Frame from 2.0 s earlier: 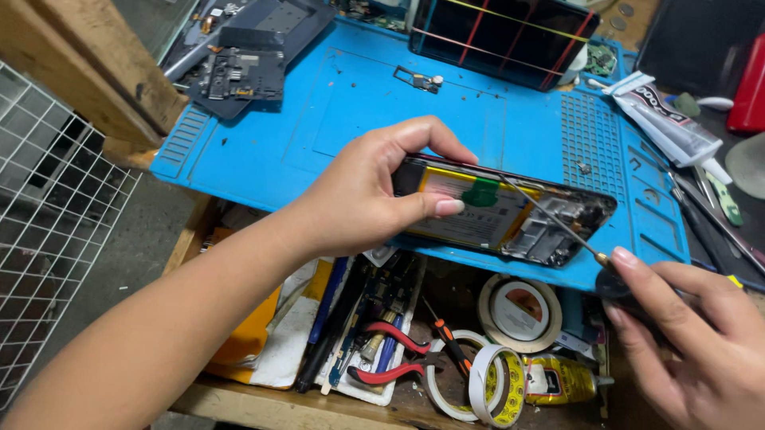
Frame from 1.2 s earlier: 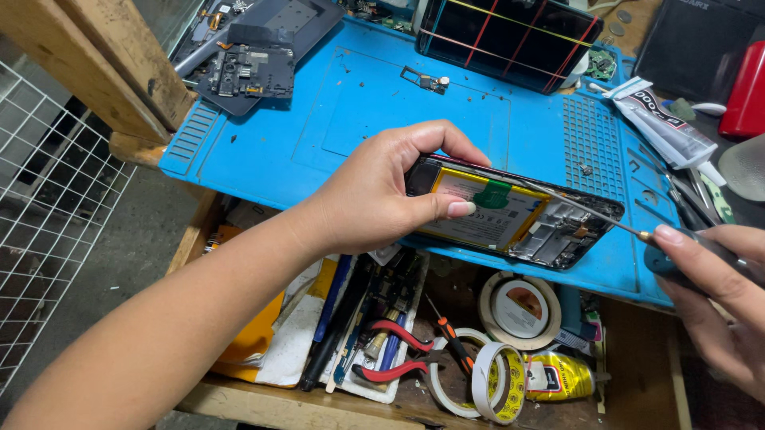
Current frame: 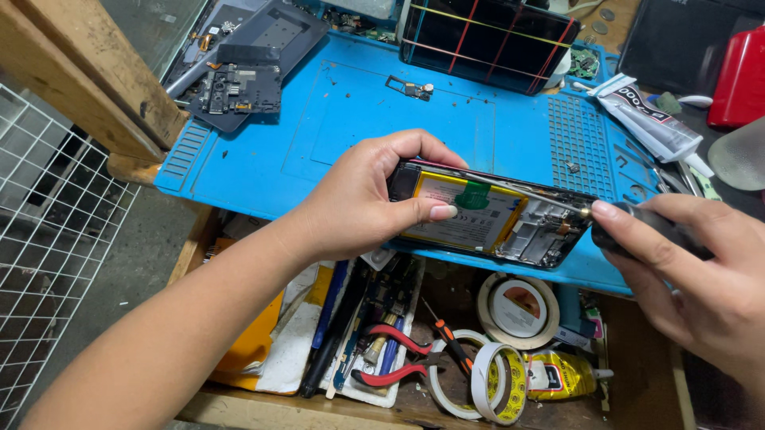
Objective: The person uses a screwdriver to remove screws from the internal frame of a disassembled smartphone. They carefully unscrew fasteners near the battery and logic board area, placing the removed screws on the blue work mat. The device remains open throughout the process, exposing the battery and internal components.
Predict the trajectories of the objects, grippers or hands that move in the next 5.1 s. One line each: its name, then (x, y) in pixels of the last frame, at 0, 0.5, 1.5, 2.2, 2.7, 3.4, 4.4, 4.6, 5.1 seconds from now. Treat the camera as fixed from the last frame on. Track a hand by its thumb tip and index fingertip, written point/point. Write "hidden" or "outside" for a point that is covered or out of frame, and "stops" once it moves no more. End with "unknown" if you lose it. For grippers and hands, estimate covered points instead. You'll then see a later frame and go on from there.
dark electric screwdriver with long thin bit: (617, 229) (643, 251) (639, 296) (544, 334) (545, 336) (549, 336) (514, 386) (503, 400) (593, 359)
left hand: (449, 216)/(458, 174) (454, 215)/(462, 175) (459, 214)/(445, 174) (467, 237)/(474, 218) (451, 248)/(469, 224) (460, 231)/(469, 209) (415, 366)/(405, 326) (392, 403)/(380, 349) (350, 235)/(372, 213)
right hand: (613, 257)/(600, 209) (645, 282)/(630, 228) (641, 326)/(653, 262) (552, 360)/(546, 294) (551, 372)/(542, 303) (553, 376)/(554, 302) (531, 421)/(510, 361) (521, 427)/(494, 379) (598, 391)/(602, 329)

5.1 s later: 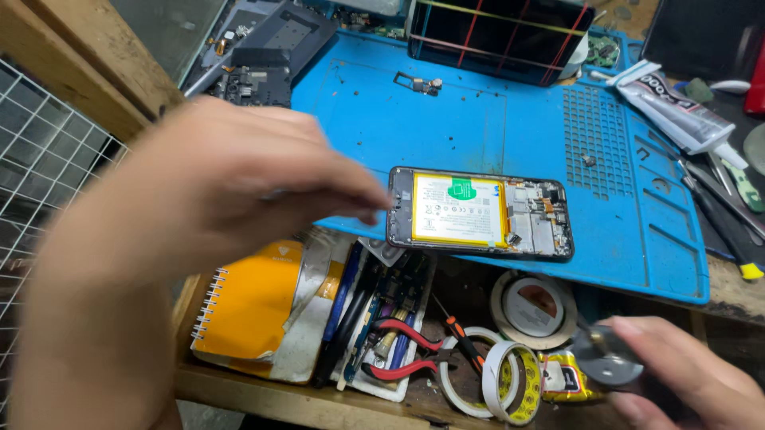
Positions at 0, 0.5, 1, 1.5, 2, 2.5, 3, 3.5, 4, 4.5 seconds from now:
opened smartphone with yellow-edged battery: (479, 214) (479, 214) (479, 214) (479, 214) (479, 214) (492, 210) (536, 175) (478, 305) (446, 298) (440, 297)
dark electric screwdriver with long thin bit: (610, 358) (583, 349) (554, 371) (554, 368) (720, 335) (681, 332) (671, 316) (625, 338) (526, 343) (517, 346)
left hand: (346, 228)/(368, 207) (482, 265)/(505, 244) (417, 335)/(452, 289) (362, 218)/(354, 194) (375, 269)/(370, 175) (422, 262)/(433, 138) (537, 205)/(530, 166) (461, 289)/(480, 238) (443, 310)/(432, 207) (436, 311)/(427, 205)
right hand: (616, 392)/(619, 328) (588, 387)/(589, 319) (561, 409)/(558, 347) (559, 395)/(560, 344) (737, 373)/(750, 286) (696, 360)/(707, 284) (689, 347)/(692, 268) (626, 372)/(645, 299) (535, 377)/(523, 327) (525, 381)/(512, 329)

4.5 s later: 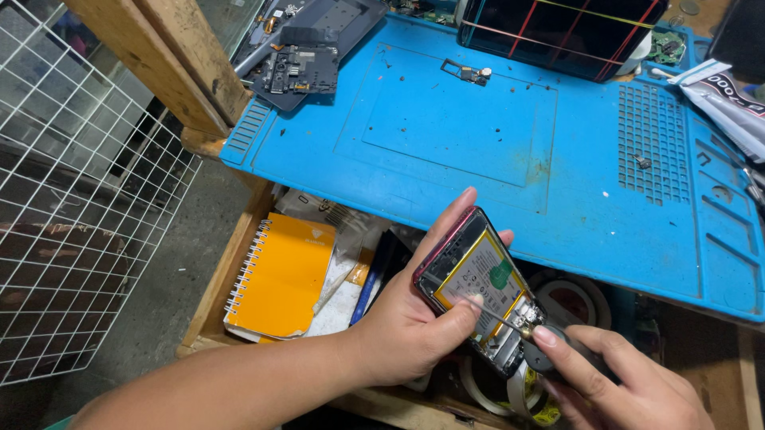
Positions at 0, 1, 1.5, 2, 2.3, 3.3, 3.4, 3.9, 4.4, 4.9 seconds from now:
dark electric screwdriver with long thin bit: (545, 348) (542, 343) (549, 334) (540, 349) (539, 344) (551, 343) (551, 344) (554, 343) (548, 348) (558, 338)
right hand: (551, 385)/(542, 330) (549, 379)/(540, 327) (555, 368)/(549, 316) (544, 385)/(534, 332) (543, 379)/(533, 327) (556, 378)/(549, 323) (557, 379)/(550, 324) (562, 380)/(555, 324) (554, 389)/(546, 331) (561, 375)/(556, 321)

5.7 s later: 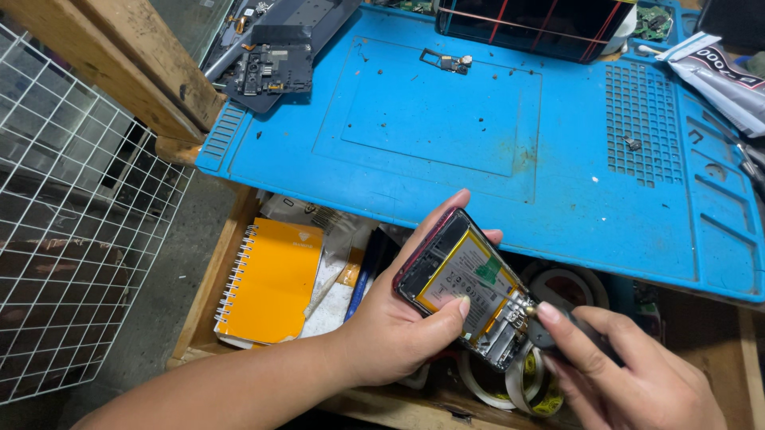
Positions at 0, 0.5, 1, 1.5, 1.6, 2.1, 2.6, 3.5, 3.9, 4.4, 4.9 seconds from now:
left hand: (463, 307)/(459, 197) (460, 308)/(462, 197) (468, 294)/(464, 202) stops

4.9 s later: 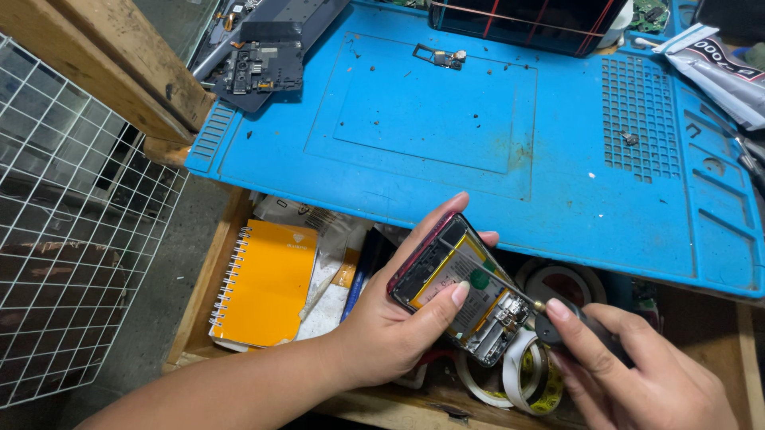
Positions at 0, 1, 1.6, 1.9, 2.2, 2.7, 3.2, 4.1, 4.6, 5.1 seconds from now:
dark electric screwdriver with long thin bit: (556, 325) (548, 324) (541, 325) (545, 321) (544, 326) (551, 327) (554, 325) (555, 326) (545, 338) (541, 341)
right hand: (561, 361)/(553, 306) (552, 359)/(544, 306) (546, 359)/(536, 307) (549, 355)/(543, 301) (548, 359)/(539, 308) (557, 365)/(546, 312) (560, 362)/(549, 308) (562, 366)/(550, 309) (551, 373)/(538, 317) (549, 375)/(531, 329)

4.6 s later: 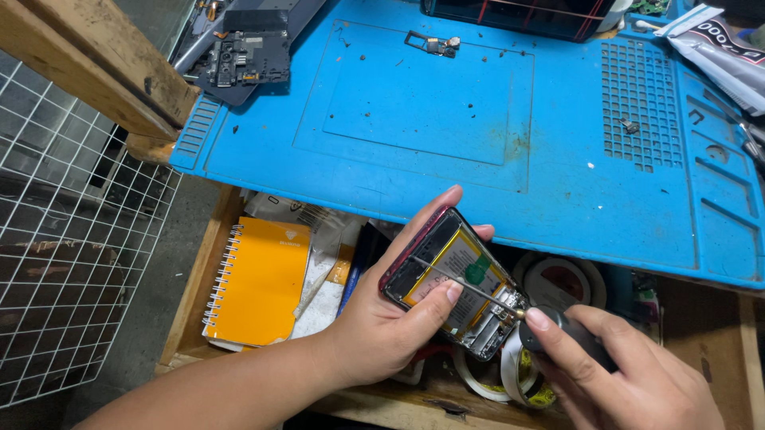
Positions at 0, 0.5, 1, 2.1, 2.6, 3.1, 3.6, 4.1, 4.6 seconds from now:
opened smartphone with yellow-edged battery: (453, 284) (452, 285) (452, 284) (451, 284) (448, 285) (447, 293) (448, 312) (449, 321) (450, 324)
left hand: (455, 289)/(453, 195) (457, 288)/(455, 194) (453, 291)/(453, 193) (454, 288)/(456, 194) (455, 289)/(456, 195) (455, 319)/(456, 195) (449, 319)/(466, 210) (450, 325)/(469, 215) (449, 325)/(473, 219)
right hand: (547, 367)/(534, 311) (546, 368)/(527, 323) (548, 369)/(531, 319) (548, 374)/(528, 326) (547, 372)/(524, 329) (548, 379)/(520, 334) (543, 375)/(524, 326) (542, 368)/(526, 319) (545, 368)/(532, 315)

